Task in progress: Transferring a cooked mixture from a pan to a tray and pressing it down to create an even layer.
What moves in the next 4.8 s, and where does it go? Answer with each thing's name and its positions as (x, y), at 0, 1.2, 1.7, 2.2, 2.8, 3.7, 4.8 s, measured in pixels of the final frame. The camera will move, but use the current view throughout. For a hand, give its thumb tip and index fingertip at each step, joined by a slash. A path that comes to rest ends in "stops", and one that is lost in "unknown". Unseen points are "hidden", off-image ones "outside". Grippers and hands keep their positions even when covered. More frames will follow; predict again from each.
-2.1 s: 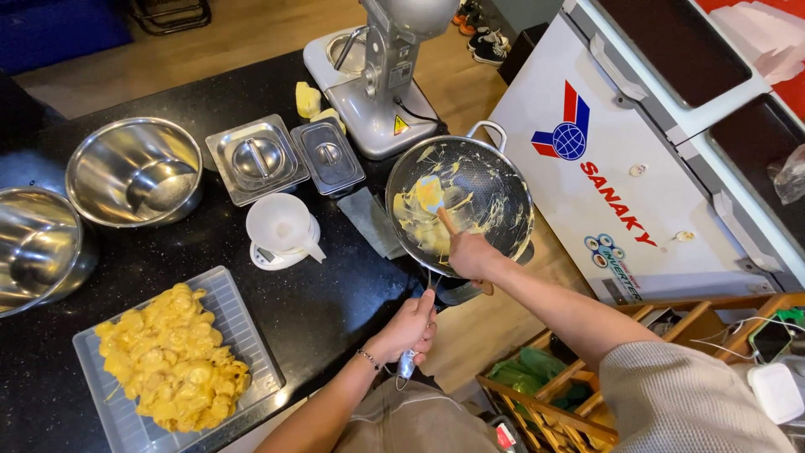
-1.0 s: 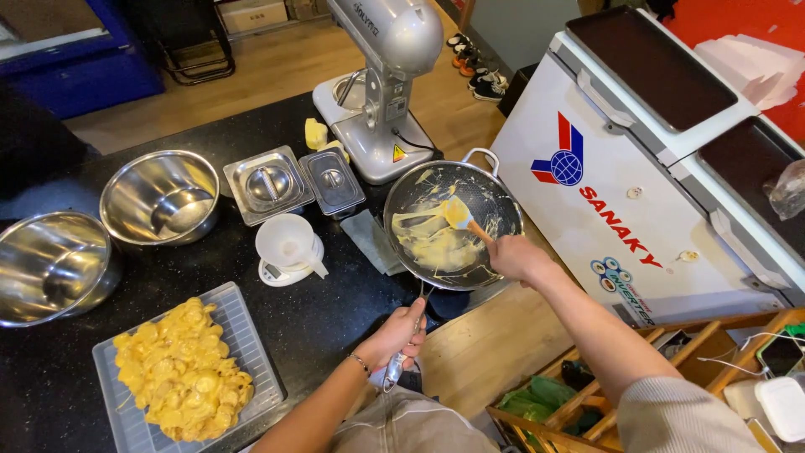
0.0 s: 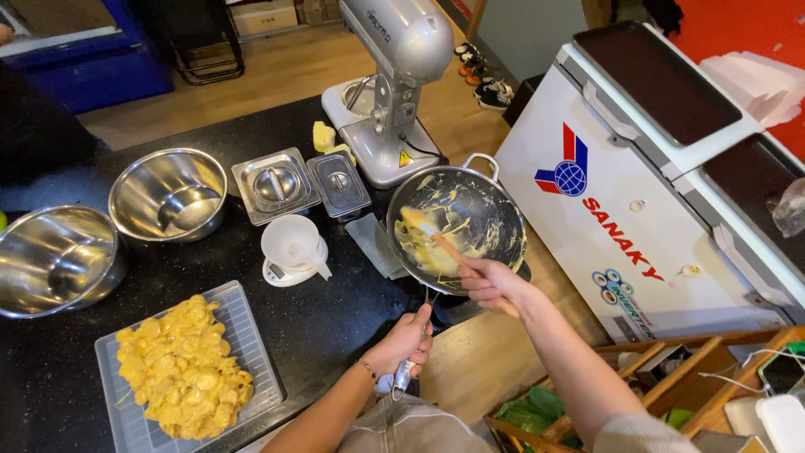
blue spatula with wooden handle: (450, 250) (331, 270) (237, 370) (212, 401) (236, 431) (205, 356) (548, 258)
left hand: (430, 302)/(430, 330) (351, 348)/(356, 362) (228, 445)/outside (231, 446)/outside outside (233, 434)/outside (439, 309)/(443, 333)
right hand: (462, 257)/(472, 273) (390, 299)/(405, 320) (267, 372)/(282, 365) (253, 406)/(249, 395) (272, 441)/(287, 438) (235, 380)/(239, 395) (563, 281)/(578, 292)

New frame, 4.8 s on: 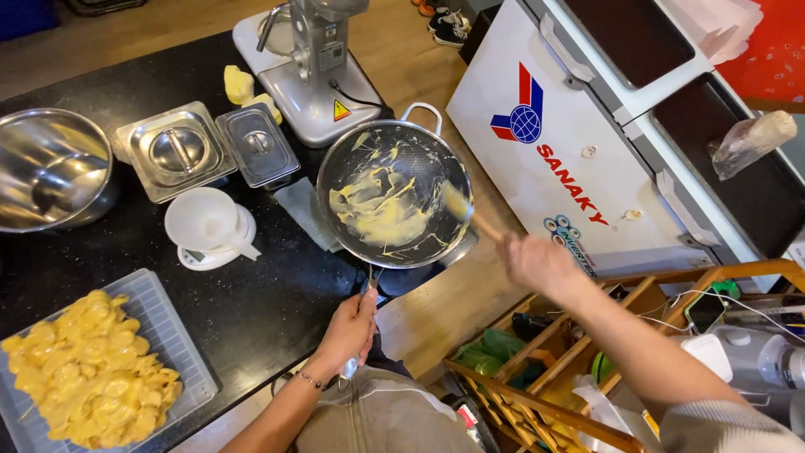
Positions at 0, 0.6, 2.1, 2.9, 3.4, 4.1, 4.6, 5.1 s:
blue spatula with wooden handle: (487, 229) (430, 196) (380, 249) (392, 216) (368, 225) (372, 231) (356, 239) (359, 221)
left hand: (371, 293)/(377, 317) (372, 290)/(379, 315) (372, 288)/(376, 317) (368, 289)/(374, 316) (369, 291)/(372, 319) (364, 295)/(358, 326) (370, 297)/(374, 314) (362, 293)/(360, 321)
right hand: (501, 253)/(516, 262) (436, 220)/(452, 233) (382, 270)/(395, 291) (391, 240)/(396, 258) (370, 258)/(382, 260) (371, 242)/(378, 259) (353, 252)/(358, 275) (366, 233)/(381, 248)

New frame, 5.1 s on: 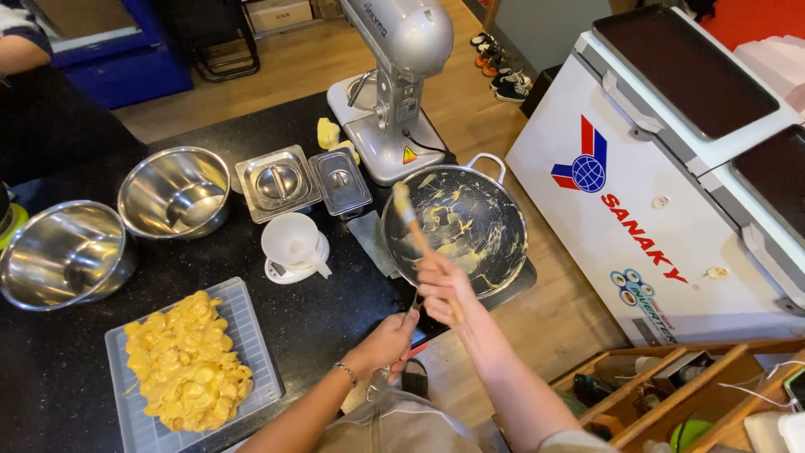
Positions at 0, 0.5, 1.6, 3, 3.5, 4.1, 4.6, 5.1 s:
blue spatula with wooden handle: (421, 245) (558, 207) (442, 243) hidden (276, 300) (192, 414) (215, 361) (259, 351)
left hand: (418, 312)/(413, 339) (415, 311)/(414, 336) (415, 312)/(407, 338) (313, 354)/(322, 376) (319, 369)/(323, 386) (254, 430)/(267, 439) (234, 434)/(243, 452) (237, 424)/(246, 426)
right hand: (427, 257)/(439, 270) (570, 222)/(570, 241) (446, 270)/(448, 279) (742, 125)/(748, 156) (309, 326)/(315, 332) (221, 426)/(228, 412) (228, 382)/(225, 393) (280, 372)/(283, 371)

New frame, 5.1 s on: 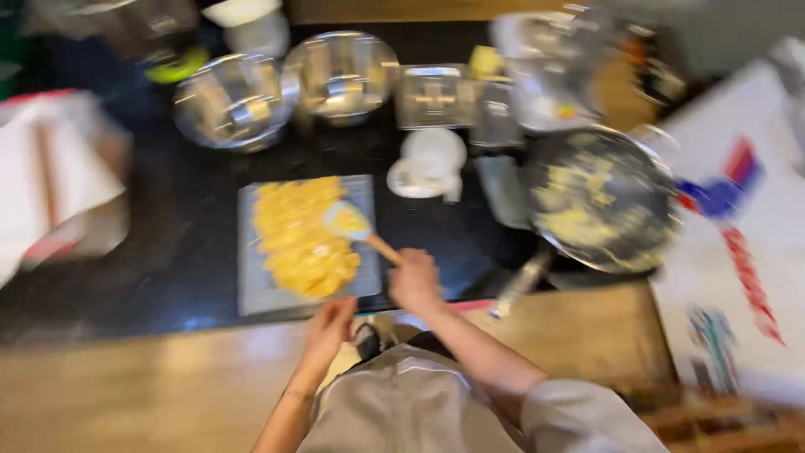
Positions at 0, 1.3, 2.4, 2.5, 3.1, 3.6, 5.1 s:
left hand: (351, 302)/(354, 307) outside outside outside outside outside outside
right hand: (395, 273)/(396, 273) outside outside outside outside outside outside

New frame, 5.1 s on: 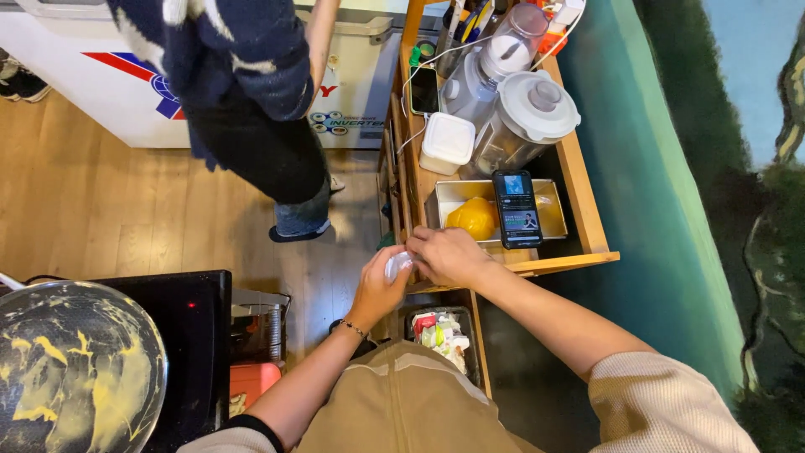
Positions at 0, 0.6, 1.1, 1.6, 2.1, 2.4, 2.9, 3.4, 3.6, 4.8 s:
steel wok with long handle: (65, 375) (65, 375) (65, 375) (65, 375) (65, 375) (65, 375) (65, 375) (65, 375) (65, 375) (113, 353)
clear plastic glove: (399, 264) (433, 239) (473, 197) (366, 217) (253, 225) (253, 245) (240, 295) (192, 336) (209, 322) hidden
left hand: (410, 265)/(408, 249) (445, 255)/(432, 252) (446, 273)/(452, 263) (384, 296)/(355, 247) (259, 279)/(241, 278) (275, 302)/(244, 290) (258, 323)/(233, 306) (189, 336)/(197, 333) (216, 346)/(220, 339) outside
right hand: (417, 266)/(418, 255) (453, 224)/(448, 220) (530, 160)/(523, 170) (394, 170)/(395, 176) (270, 282)/(278, 279) (250, 280)/(272, 282) (219, 304)/(261, 291) (213, 359)/(192, 344) (235, 347)/(222, 345) (23, 448)/outside

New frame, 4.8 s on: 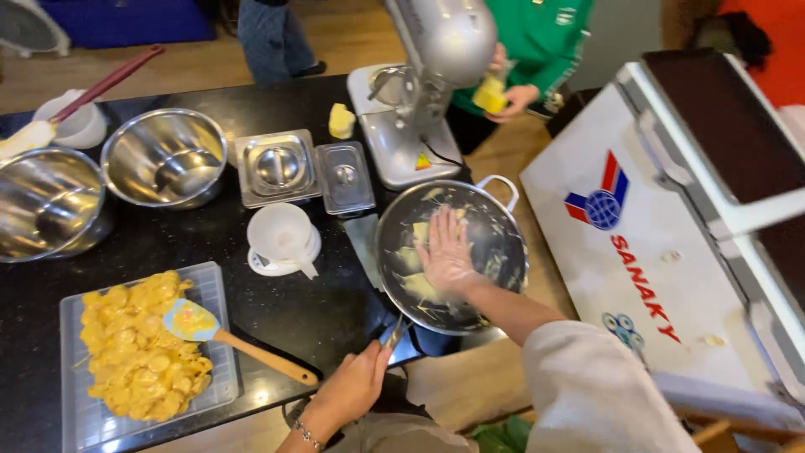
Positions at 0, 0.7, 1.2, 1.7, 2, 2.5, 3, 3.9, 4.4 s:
right hand: (417, 245)/(432, 214) (405, 279)/(398, 241) (413, 270)/(411, 235) (480, 187)/(470, 199) (506, 178)/(466, 191) (427, 233)/(413, 244) (434, 223)/(427, 222) (416, 224)/(415, 205) (413, 260)/(422, 254)

